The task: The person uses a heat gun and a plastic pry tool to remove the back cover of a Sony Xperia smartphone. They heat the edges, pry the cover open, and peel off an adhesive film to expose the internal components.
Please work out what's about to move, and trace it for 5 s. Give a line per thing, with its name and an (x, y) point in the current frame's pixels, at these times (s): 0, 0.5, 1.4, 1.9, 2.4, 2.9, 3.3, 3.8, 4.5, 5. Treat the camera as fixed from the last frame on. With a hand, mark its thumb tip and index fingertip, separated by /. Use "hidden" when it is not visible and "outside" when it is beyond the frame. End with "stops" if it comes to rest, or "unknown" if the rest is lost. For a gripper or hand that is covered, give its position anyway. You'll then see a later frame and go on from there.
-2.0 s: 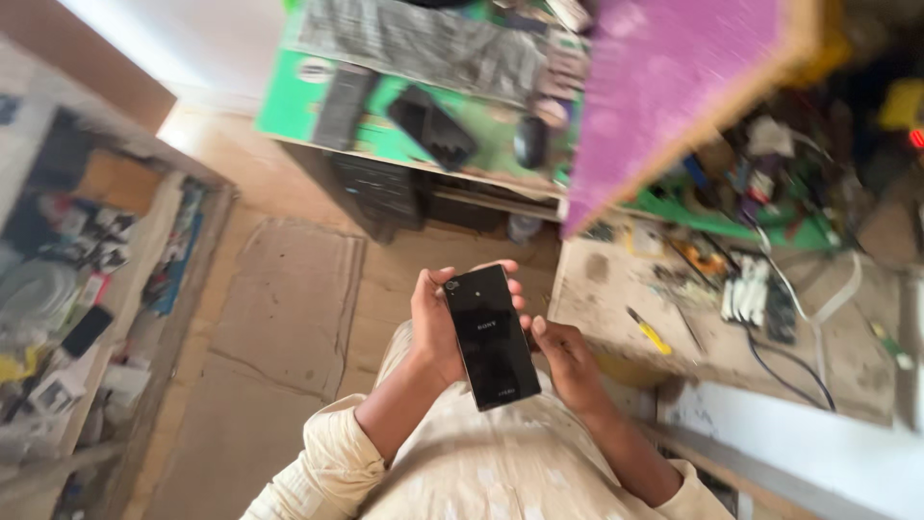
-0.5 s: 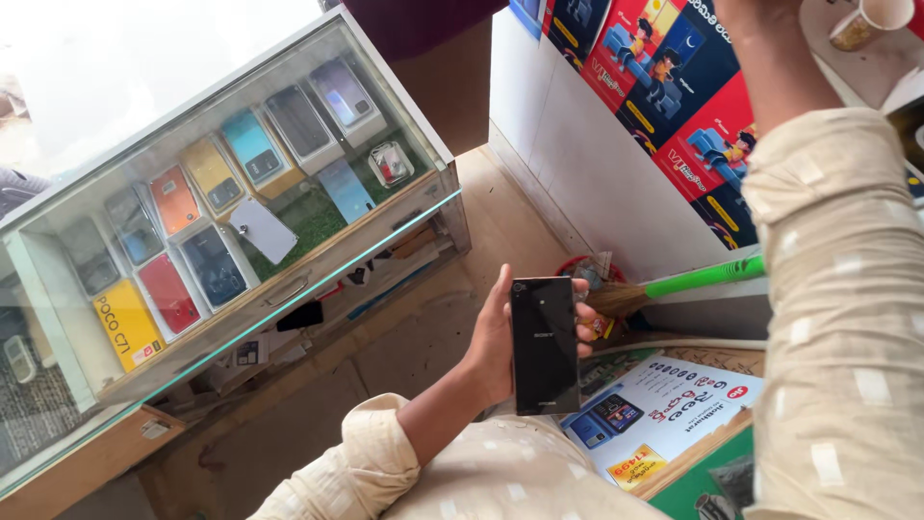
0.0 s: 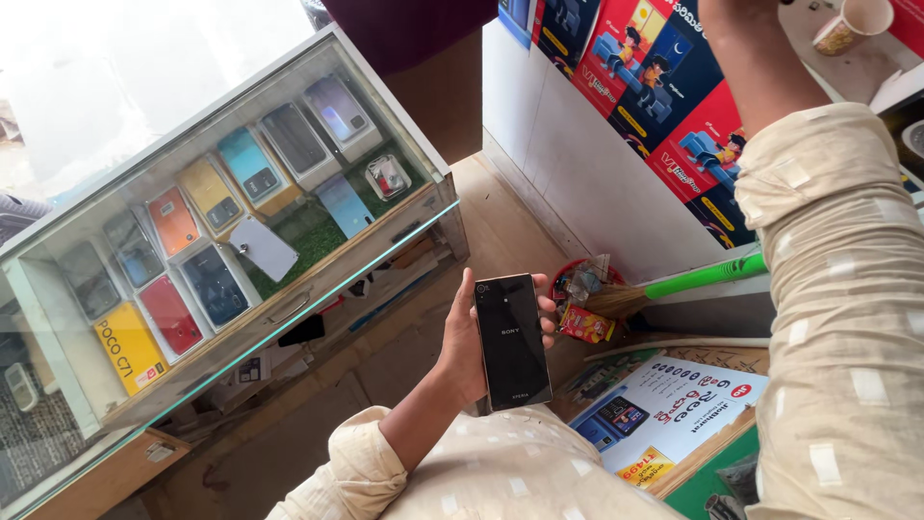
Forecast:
black Sony Xperia smartphone: (513, 341) (491, 368) outside outside outside outside outside outside outside outside
black and yellow screen protector card: hidden (690, 107) outside outside outside outside outside outside outside outside
left hand: (466, 266)/(544, 278) (440, 290)/(524, 307) outside outside outside outside outside outside outside outside

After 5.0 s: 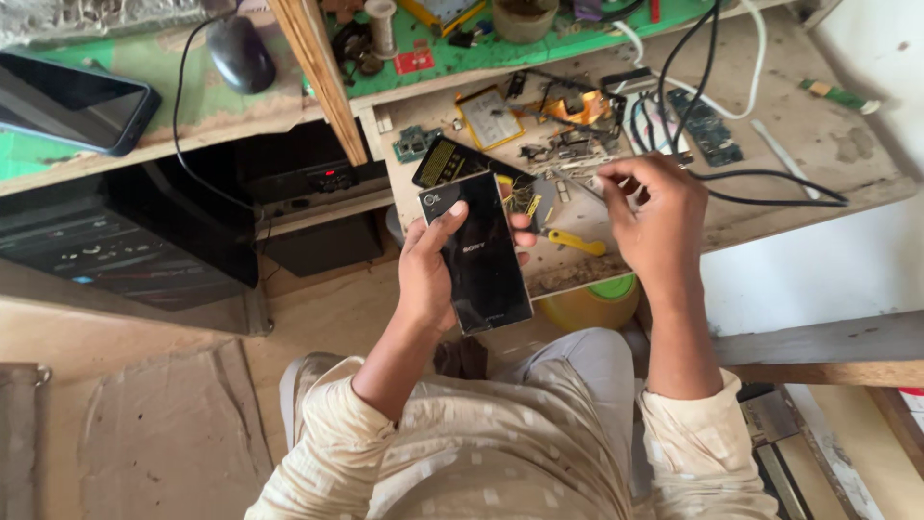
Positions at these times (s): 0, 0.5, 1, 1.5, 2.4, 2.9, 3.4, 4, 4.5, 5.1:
yellow and black heat gun: hidden hidden hidden hidden (686, 157) (687, 168) (696, 181) (674, 165) (664, 158) (624, 161)
left hand: (460, 204)/(501, 188) (412, 188)/(503, 185) (411, 186)/(507, 184) (401, 172)/(513, 172) (420, 175)/(513, 172) (419, 175)/(504, 168) (418, 177)/(506, 170) stops

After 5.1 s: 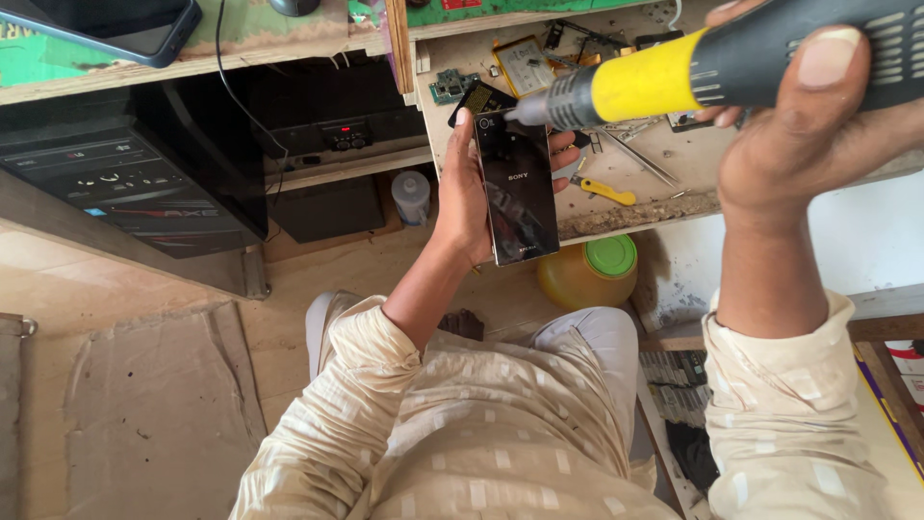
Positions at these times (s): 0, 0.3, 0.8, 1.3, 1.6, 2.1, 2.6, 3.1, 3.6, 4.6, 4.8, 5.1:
yellow and black heat gun: (703, 69) (689, 64) (723, 73) (722, 101) (721, 117) (724, 163) (725, 197) (722, 216) (688, 222) (663, 153) (660, 136) (657, 99)
left hand: (460, 114)/(548, 120) (457, 114)/(549, 118) (454, 115)/(538, 113) (471, 110)/(537, 119) (467, 111)/(539, 115) (462, 111)/(538, 114) (459, 112)/(535, 114) (459, 113)/(537, 114) (456, 114)/(536, 112) (417, 113)/(517, 89) stops
right hand: (821, 50)/(774, 36) (798, 45)/(760, 19) (846, 53)/(768, 60) (841, 84)/(760, 102) (836, 100)/(759, 113) (832, 153)/(770, 137) (830, 190)/(786, 147) (835, 212)/(806, 145) (810, 227)/(784, 145) (779, 166)/(768, 68) (774, 146)/(765, 54) (774, 114)/(766, 33)

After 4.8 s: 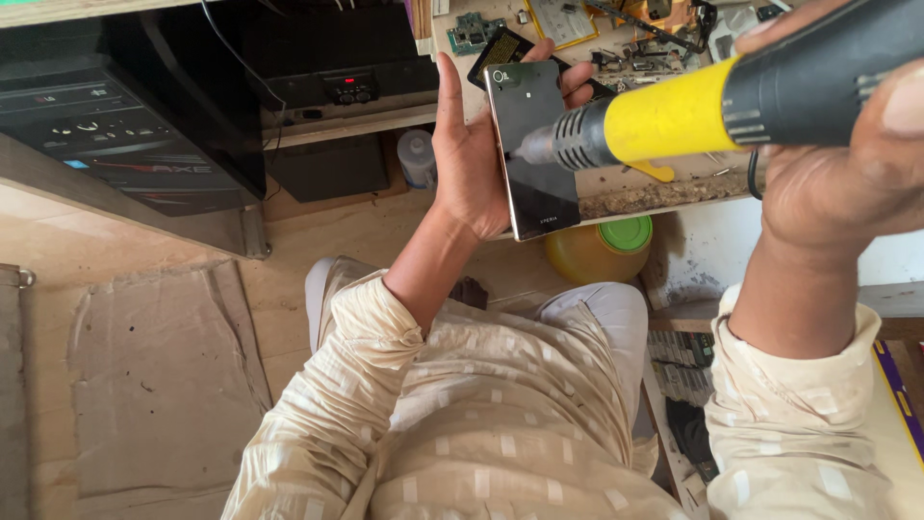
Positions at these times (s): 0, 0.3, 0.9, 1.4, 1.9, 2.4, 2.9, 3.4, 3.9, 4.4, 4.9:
yellow and black heat gun: (729, 104) (729, 57) (721, 0) outside (755, 8) (783, 46) (780, 100) (771, 142) (771, 171) (746, 184) (716, 168)
left hand: (431, 61)/(553, 37) (430, 63)/(555, 42) (428, 69)/(560, 67) (430, 67)/(559, 58) (433, 65)/(555, 50) stops
right hand: (887, 125)/(882, 3) (890, 82)/outside (891, 29)/outside (910, 20)/outside outside outside/(850, 42) outside/(819, 100) (916, 132)/(824, 127) (906, 159)/(819, 156) (906, 174)/(878, 78) (858, 152)/(837, 74)

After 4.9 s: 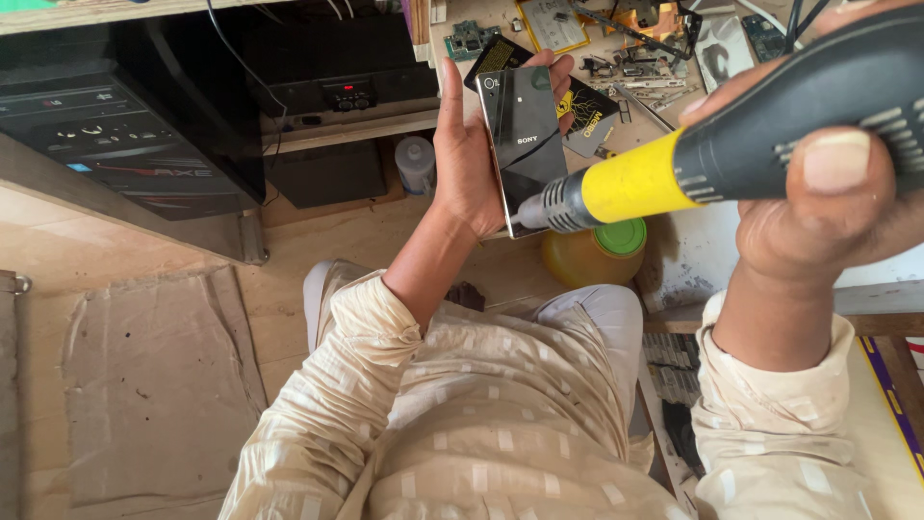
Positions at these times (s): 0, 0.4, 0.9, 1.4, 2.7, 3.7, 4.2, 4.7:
yellow and black heat gun: (700, 163) (689, 84) (679, 12) (707, 10) (753, 97) (727, 179) (708, 181) (728, 185)
left hand: (436, 68)/(550, 52) (435, 67)/(550, 52) (435, 67)/(552, 72) (434, 70)/(549, 65) (435, 66)/(550, 53) stops
right hand: (829, 145)/(809, 74) (826, 46)/(763, 42) outside/(763, 6) outside/(778, 21) (887, 83)/(796, 99) (867, 161)/(858, 67) (852, 180)/(825, 80) (886, 180)/(860, 85)

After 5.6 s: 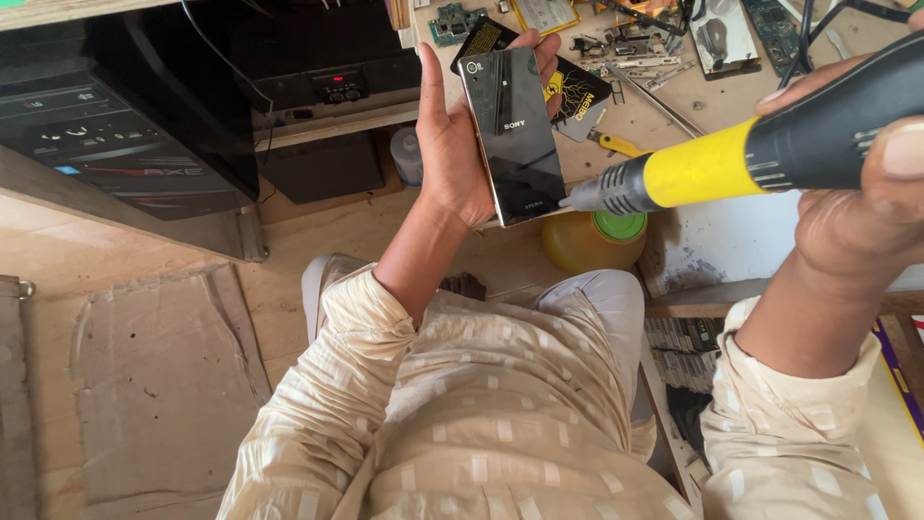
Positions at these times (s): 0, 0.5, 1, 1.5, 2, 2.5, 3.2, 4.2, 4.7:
yellow and black heat gun: (754, 155) (758, 134) (751, 92) (745, 49) (746, 55) (743, 72) (743, 71) hidden hidden
left hand: (415, 54)/(534, 32) (415, 52)/(535, 32) (413, 52)/(533, 34) (415, 53)/(534, 34) (415, 51)/(535, 33) (415, 52)/(535, 32) (412, 53)/(533, 32) (454, 52)/(529, 27) (446, 55)/(521, 29)
right hand: (887, 140)/(882, 45) (883, 123)/(817, 109) (903, 61)/(792, 85) (898, 22)/(790, 52) (898, 29)/(788, 60) (894, 49)/(786, 69) (890, 47)/(788, 74) unknown

